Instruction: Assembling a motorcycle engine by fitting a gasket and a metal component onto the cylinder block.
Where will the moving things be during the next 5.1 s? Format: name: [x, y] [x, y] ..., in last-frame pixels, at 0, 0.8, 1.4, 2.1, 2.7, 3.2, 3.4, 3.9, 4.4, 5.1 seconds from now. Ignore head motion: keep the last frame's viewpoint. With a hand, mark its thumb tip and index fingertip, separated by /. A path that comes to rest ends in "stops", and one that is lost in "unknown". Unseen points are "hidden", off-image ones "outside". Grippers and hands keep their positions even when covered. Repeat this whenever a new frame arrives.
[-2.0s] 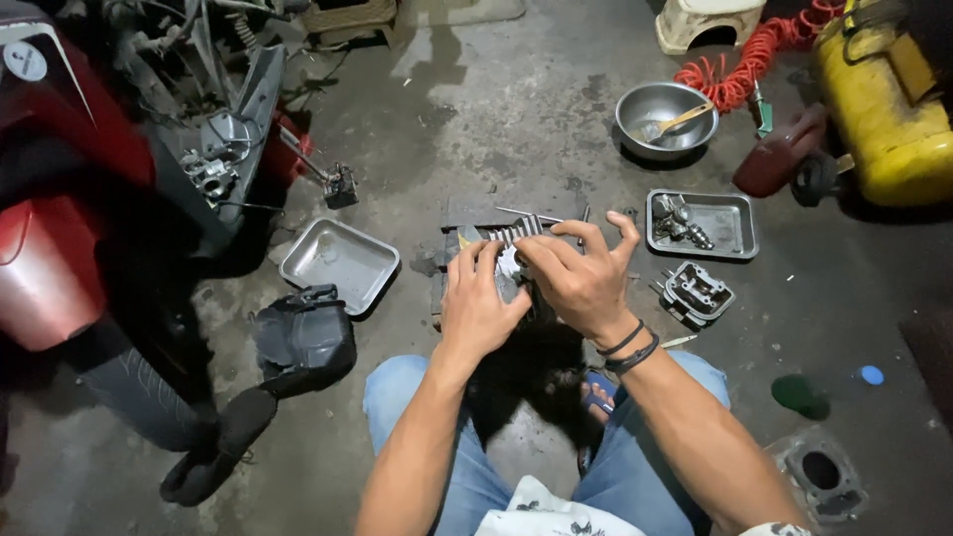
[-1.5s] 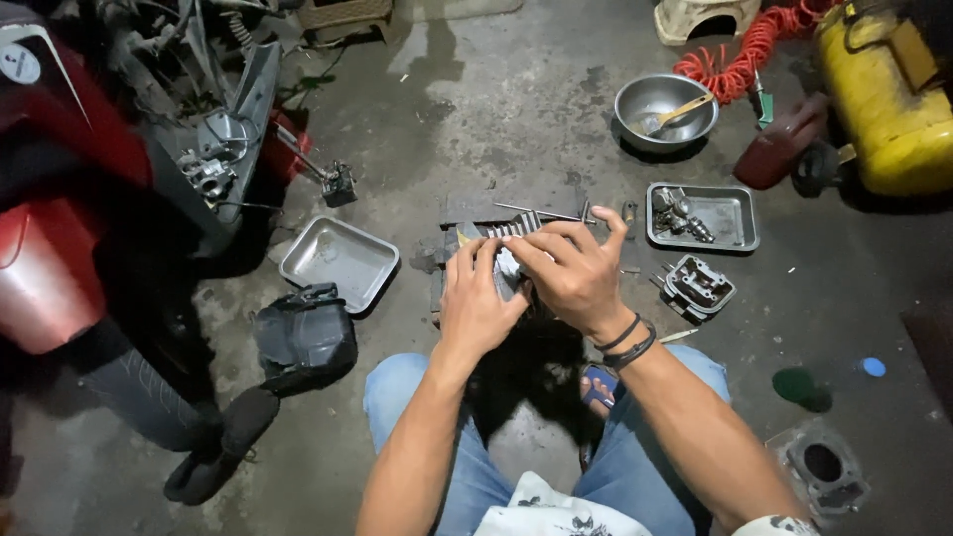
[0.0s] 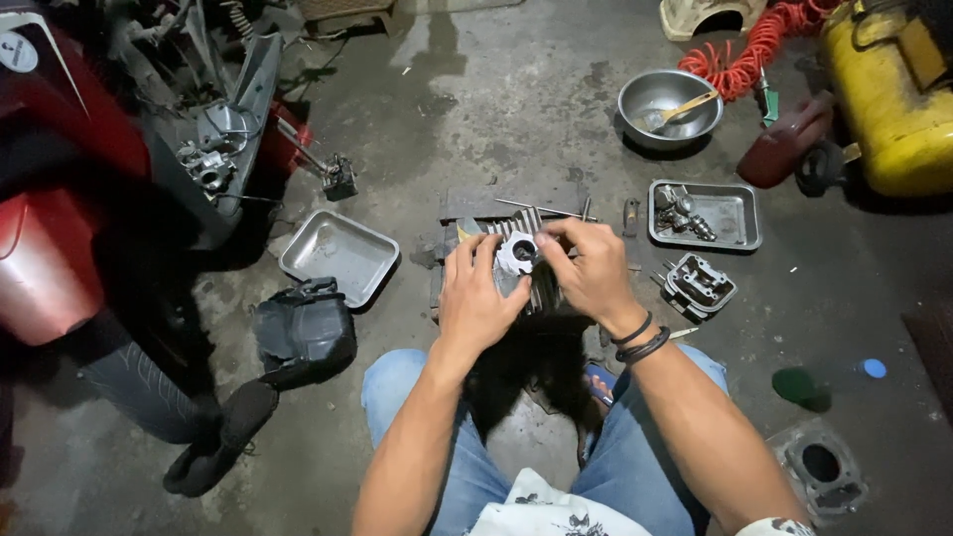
small thin metal scraper tool: [539, 247] [544, 244] [543, 249] [527, 246] [524, 243] [539, 227] [557, 217] [610, 198] [595, 200] [572, 213]
left hand: [527, 282]/[499, 236] [526, 283]/[498, 235] [526, 282]/[498, 236] [524, 272]/[495, 231] [523, 265]/[493, 227] [510, 251]/[479, 222] [474, 241]/[459, 224] [446, 240]/[439, 233] [459, 251]/[443, 235] [496, 286]/[483, 253]
right hand: [539, 237]/[544, 240] [543, 241]/[537, 230] [543, 247]/[545, 239] [525, 246]/[523, 234] [529, 237]/[520, 228] [542, 226]/[537, 218] [569, 220]/[565, 212] [618, 210]/[628, 203] [605, 209]/[599, 197] [583, 218]/[582, 207]

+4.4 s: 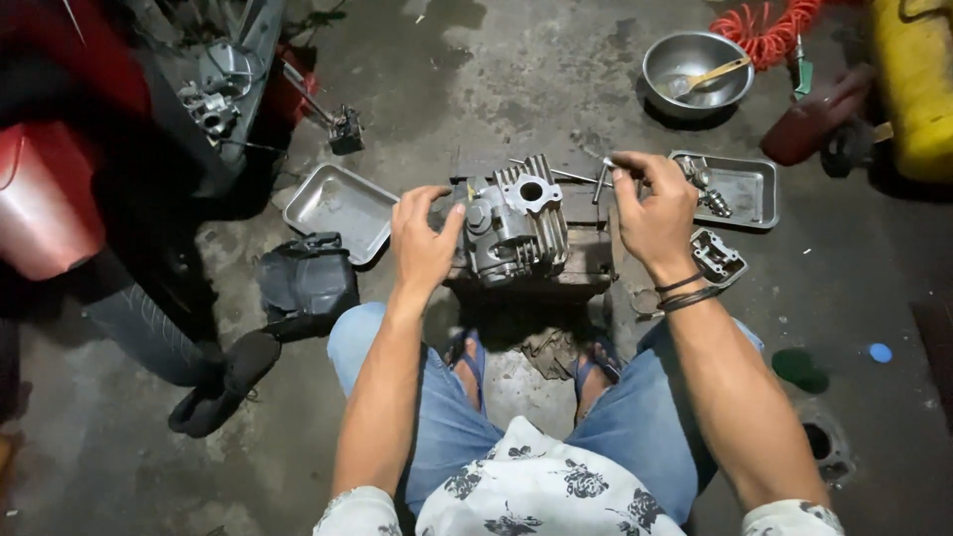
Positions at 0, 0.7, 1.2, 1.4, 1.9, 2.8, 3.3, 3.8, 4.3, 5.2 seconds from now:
small thin metal scraper tool: [608, 162] [582, 173] [605, 178] [615, 186] [620, 185] [567, 169] [536, 192] [527, 197] [523, 183] [542, 191]
left hand: [463, 209]/[448, 192] [497, 245]/[487, 210] [512, 224]/[505, 191] [497, 211]/[491, 185] [489, 209]/[481, 187] [482, 203]/[474, 182] [499, 197]/[492, 180] [498, 187]/[507, 175] [521, 201]/[518, 190] [483, 188]/[482, 194]
right hand: [617, 173]/[613, 159] [593, 179]/[593, 168] [612, 184]/[619, 172] [622, 192]/[627, 177] [635, 189]/[638, 175] [580, 168]/[565, 162] [541, 194]/[540, 189] [543, 200]/[534, 199] [532, 187]/[530, 176] [552, 178]/[552, 168]

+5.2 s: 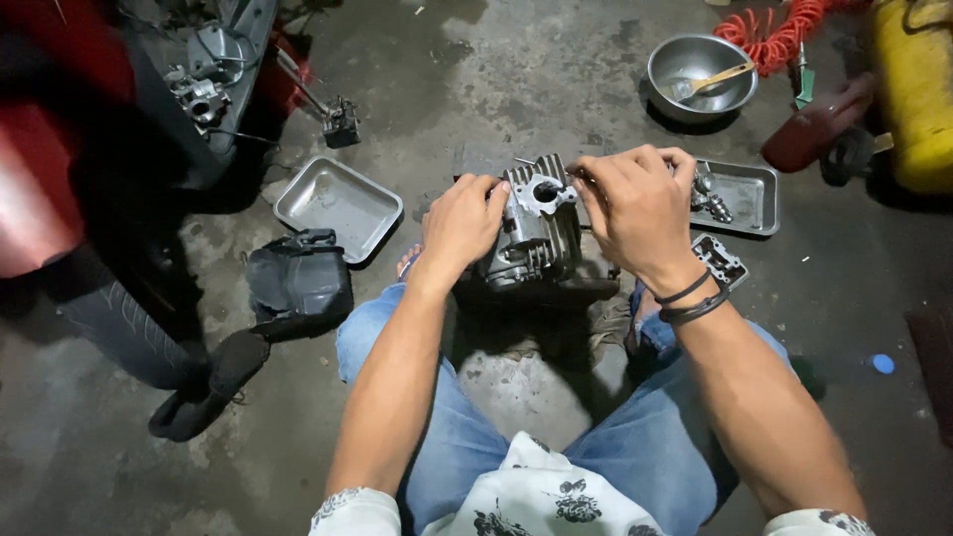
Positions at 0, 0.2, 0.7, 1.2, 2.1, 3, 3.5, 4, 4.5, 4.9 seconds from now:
right hand: [578, 177]/[579, 167] [567, 185]/[568, 174] [564, 187]/[570, 175] [561, 179]/[561, 165] [562, 178]/[564, 169] [559, 180]/[555, 171] [568, 176]/[563, 168] [563, 188]/[561, 180] [573, 179]/[580, 175] [560, 184]/[556, 177]

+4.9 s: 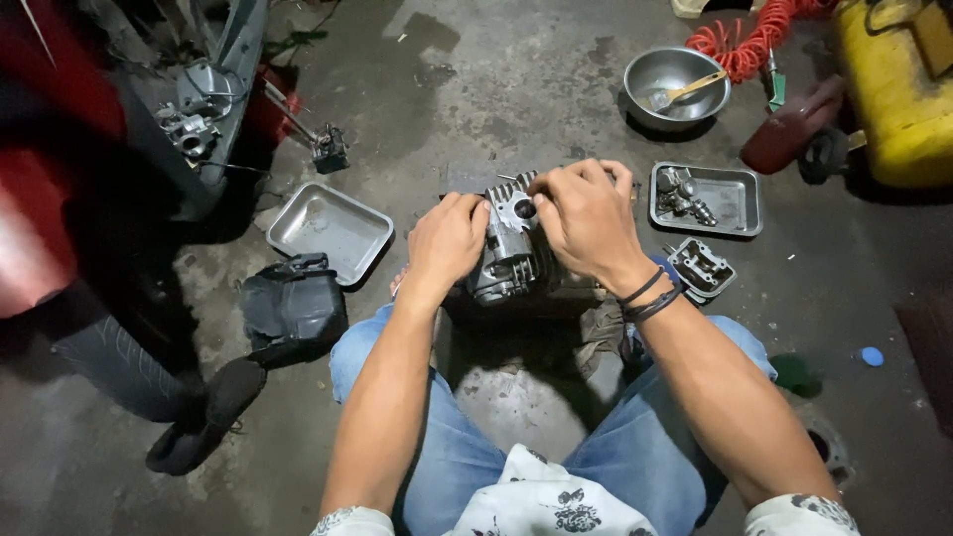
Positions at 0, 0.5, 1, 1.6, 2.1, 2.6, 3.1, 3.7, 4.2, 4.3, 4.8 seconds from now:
right hand: [539, 198]/[535, 191] [553, 186]/[556, 183] [540, 194]/[540, 191] [549, 187]/[552, 183] [536, 192]/[535, 187] [542, 191]/[545, 190] [537, 196]/[540, 188] [533, 196]/[533, 186] stops

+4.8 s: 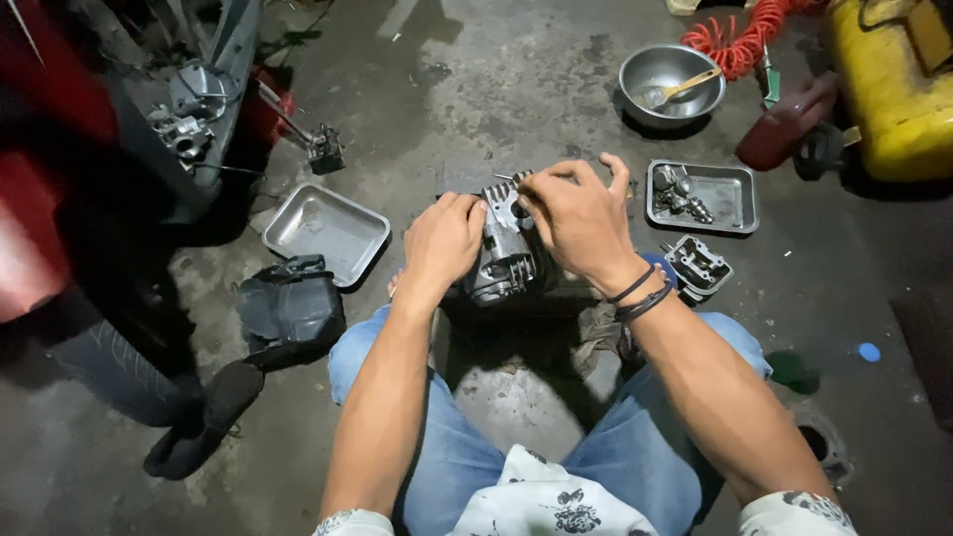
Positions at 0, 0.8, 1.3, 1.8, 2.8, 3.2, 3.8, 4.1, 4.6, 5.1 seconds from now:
right hand: [526, 194]/[528, 188] [529, 199]/[527, 190] [531, 201]/[529, 189] [528, 199]/[526, 188] [529, 192]/[529, 182] [526, 195]/[524, 183] [541, 188]/[546, 183] [530, 194]/[533, 185] stops

